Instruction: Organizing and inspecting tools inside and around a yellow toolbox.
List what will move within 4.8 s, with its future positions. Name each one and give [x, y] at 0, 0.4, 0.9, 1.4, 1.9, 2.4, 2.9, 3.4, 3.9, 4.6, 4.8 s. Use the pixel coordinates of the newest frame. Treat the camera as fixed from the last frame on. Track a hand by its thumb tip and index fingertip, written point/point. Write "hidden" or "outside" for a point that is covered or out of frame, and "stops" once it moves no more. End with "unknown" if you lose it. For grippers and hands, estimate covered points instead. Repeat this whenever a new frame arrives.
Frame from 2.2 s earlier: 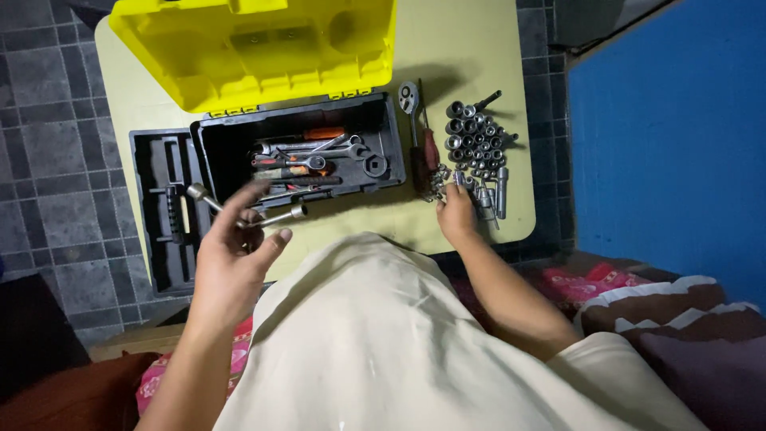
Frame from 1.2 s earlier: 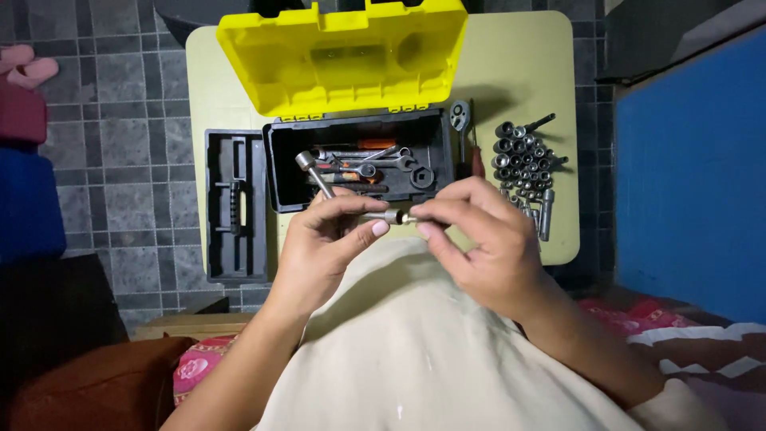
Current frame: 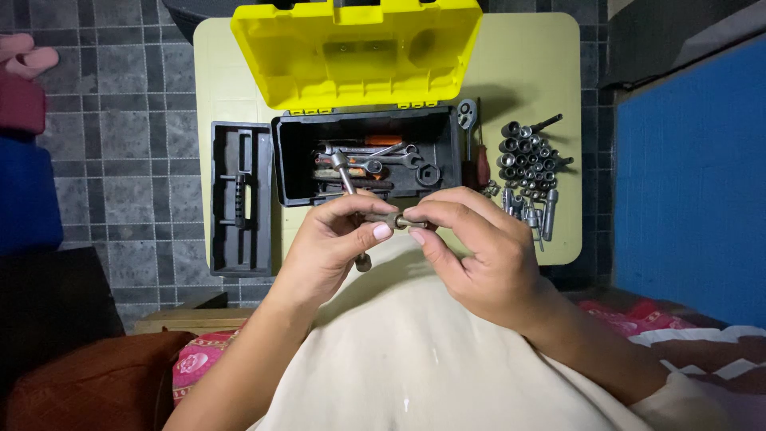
Y-shaped socket wrench: [354, 201] [354, 202] [352, 209] [361, 225] [376, 241] [357, 232] [350, 225] [349, 225] [356, 225] [404, 234] [407, 239]
steel hex bolt: [410, 223] [408, 224] [423, 218] [444, 188] [417, 216] [398, 237] [386, 246] [384, 245] [400, 242] [498, 198] [497, 192]
left hand: [386, 231]/[389, 212] [383, 230]/[387, 213] [379, 220]/[383, 205] [398, 252]/[375, 209] [400, 246]/[402, 190] [360, 187]/[367, 199] [363, 186]/[363, 182] [365, 188]/[361, 180] [377, 194]/[365, 181] [412, 231]/[406, 227] [411, 234]/[407, 228]
right hand: [416, 232]/[419, 210] [412, 231]/[418, 212] [428, 223]/[431, 208] [452, 195]/[449, 178] [427, 217]/[420, 206] [401, 244]/[403, 225] [392, 254]/[392, 239] [395, 251]/[390, 237] [408, 251]/[406, 239] [496, 201]/[498, 196] [498, 194]/[499, 181]

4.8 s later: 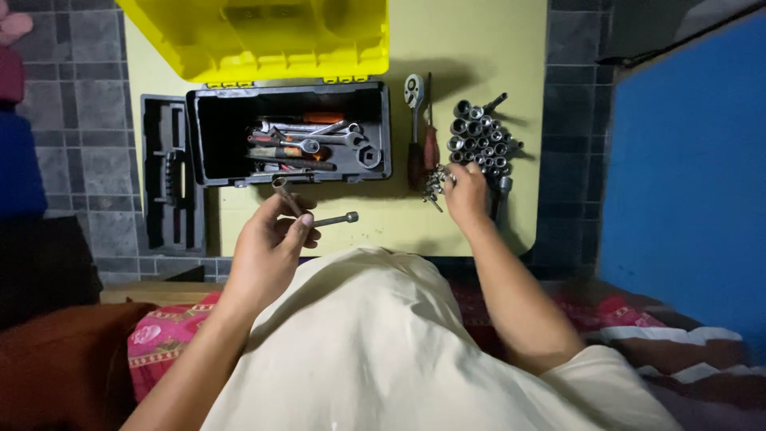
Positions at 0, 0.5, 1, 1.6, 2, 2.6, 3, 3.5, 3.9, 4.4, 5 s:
Y-shaped socket wrench: [306, 221] [285, 228] [266, 191] [217, 198] [190, 205] [184, 204] [213, 210] [321, 221] [331, 225] [334, 254] [398, 214]
steel hex bolt: hidden [444, 168] [435, 175] [237, 220] [203, 221] [198, 219] [263, 223] [392, 230] [440, 201] hidden hidden
left hand: [309, 217]/[310, 210] [286, 221]/[291, 207] [262, 179]/[271, 166] [217, 179]/[241, 162] [189, 184]/[212, 168] [181, 185]/[205, 167] [213, 192]/[228, 176] [326, 212]/[332, 198] [332, 212]/[335, 205] [329, 242]/[332, 231] [398, 222]/[395, 209]
right hand: [448, 179]/[448, 165] [441, 169]/[445, 163] [434, 175]/[434, 167] [249, 227]/[237, 217] [216, 226]/[202, 213] [211, 226]/[197, 216] [268, 229]/[265, 214] [395, 221]/[399, 229] [437, 205]/[439, 202] [434, 196]/[434, 189] [505, 202]/[508, 195]

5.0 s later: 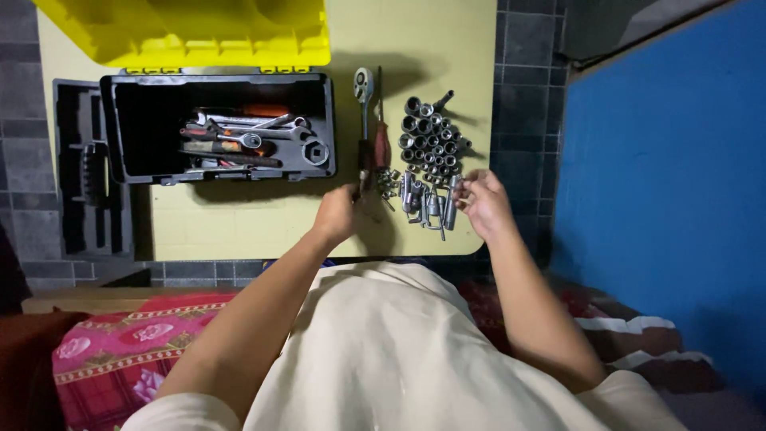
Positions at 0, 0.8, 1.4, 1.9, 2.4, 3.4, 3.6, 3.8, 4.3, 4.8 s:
steel hex bolt: [464, 186] [440, 192] [399, 202] [341, 218] [317, 201] [386, 176] [401, 128] [399, 163] hidden hidden
black deep socket: [463, 145] [478, 144] [354, 226] [312, 226] [291, 209] [282, 246] [281, 209] [267, 210] [260, 220] [283, 219]
left hand: [359, 205]/[356, 193] [345, 228]/[340, 209] [367, 244]/[373, 214] [331, 238]/[334, 213] [302, 224]/[296, 202] [311, 264]/[327, 237] [300, 230]/[313, 206] [282, 222]/[288, 202] [274, 229]/[279, 212] [297, 228]/[299, 206]
right hand: [465, 182]/[468, 176] [477, 143]/[492, 146] [381, 240]/[384, 191] [352, 225]/[346, 212] [322, 206]/[318, 191] [392, 184]/[397, 163] [402, 140]/[399, 125] [399, 166]/[393, 160] [389, 192]/[393, 182] [376, 192]/[378, 182]

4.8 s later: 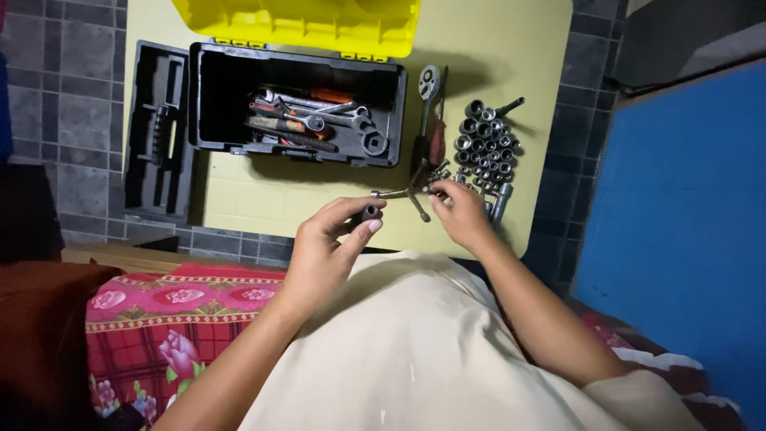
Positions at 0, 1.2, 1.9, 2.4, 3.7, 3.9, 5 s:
small steel bolt: [434, 193] [434, 237] [474, 169] [449, 185] hidden hidden hidden
black deep socket: [369, 213] [397, 234] [391, 217] [384, 210] [453, 154] [452, 143] [407, 158]
left hand: [377, 223]/[380, 203] [424, 251]/[425, 225] [407, 238]/[413, 214] [391, 221]/[394, 198] [397, 211]/[388, 185] [387, 212]/[377, 186] [274, 176]/[256, 131]
right hand: [430, 199]/[433, 189] [443, 247]/[441, 227] [473, 175]/[468, 163] [446, 189]/[452, 172] [447, 157]/[455, 147] [449, 144]/[456, 134] [394, 157]/[397, 138]

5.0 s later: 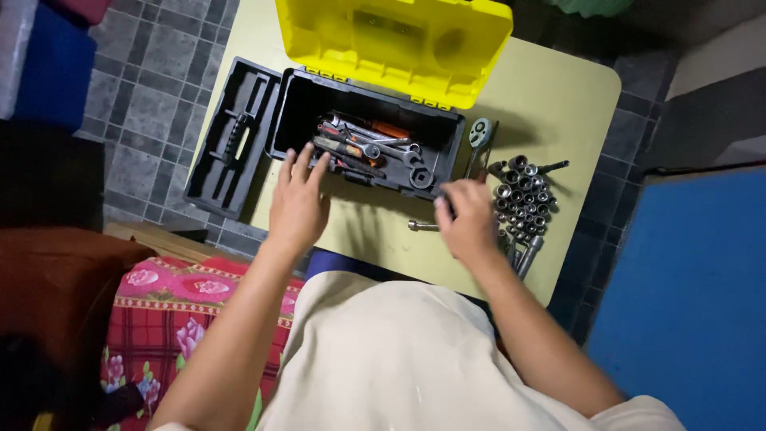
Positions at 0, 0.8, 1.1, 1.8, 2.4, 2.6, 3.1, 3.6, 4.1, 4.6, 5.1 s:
black deep socket: [445, 202] [516, 187] stops
small ratchet with red and black grip: [352, 142] [372, 149] [378, 157] [359, 209] [361, 219] [365, 223] [367, 207] [330, 206] [343, 208] [347, 182] [347, 191]
short silver socket: hidden hidden hidden hidden [539, 256] [540, 255] [456, 203] [362, 198] [367, 194] [356, 155] [352, 176]
left hand: [328, 197]/[324, 155] [311, 187]/[327, 157] [313, 187]/[319, 159] [370, 222]/[379, 217] [375, 196]/[377, 197] [375, 199]/[376, 198] [362, 186]/[371, 183] [328, 211]/[331, 185] [351, 228]/[359, 176] [358, 186]/[365, 150] [364, 188]/[354, 166]
right hand: [440, 202]/[446, 186] [391, 174]/[398, 157] [396, 179]/[404, 165] [391, 236]/[394, 210] [534, 261]/[541, 250] [537, 257]/[539, 254] [468, 215]/[471, 208] [380, 211]/[375, 182] [377, 206]/[370, 185] [355, 200]/[369, 153] [363, 205]/[368, 171]

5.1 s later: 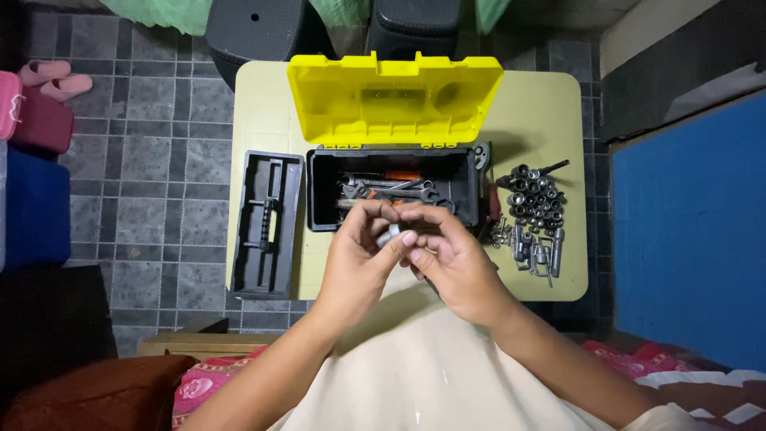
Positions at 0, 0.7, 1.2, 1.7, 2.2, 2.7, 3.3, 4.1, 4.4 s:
small ratchet with red and black grip: [399, 245] [433, 264] [431, 259] [429, 257] [428, 254] [409, 235] [414, 268] [417, 253] [422, 235]
short silver socket: [394, 229] [406, 248] [401, 237] [393, 232] [380, 226] [368, 218] [386, 221] [386, 220] [397, 222]
left hand: [412, 237]/[396, 220] [406, 256]/[410, 235] [405, 253]/[406, 232] [394, 244]/[399, 225] [396, 249]/[400, 228] [375, 222]/[372, 202] [391, 234]/[389, 211] [389, 232]/[383, 218] [402, 235]/[390, 216]
right hand: [410, 252]/[404, 219] [437, 250]/[425, 234] [435, 246]/[425, 230] [430, 242]/[413, 224] [420, 253]/[410, 226] [415, 268]/[415, 253] [443, 250]/[409, 244] [420, 251]/[402, 247] [417, 236]/[402, 222]

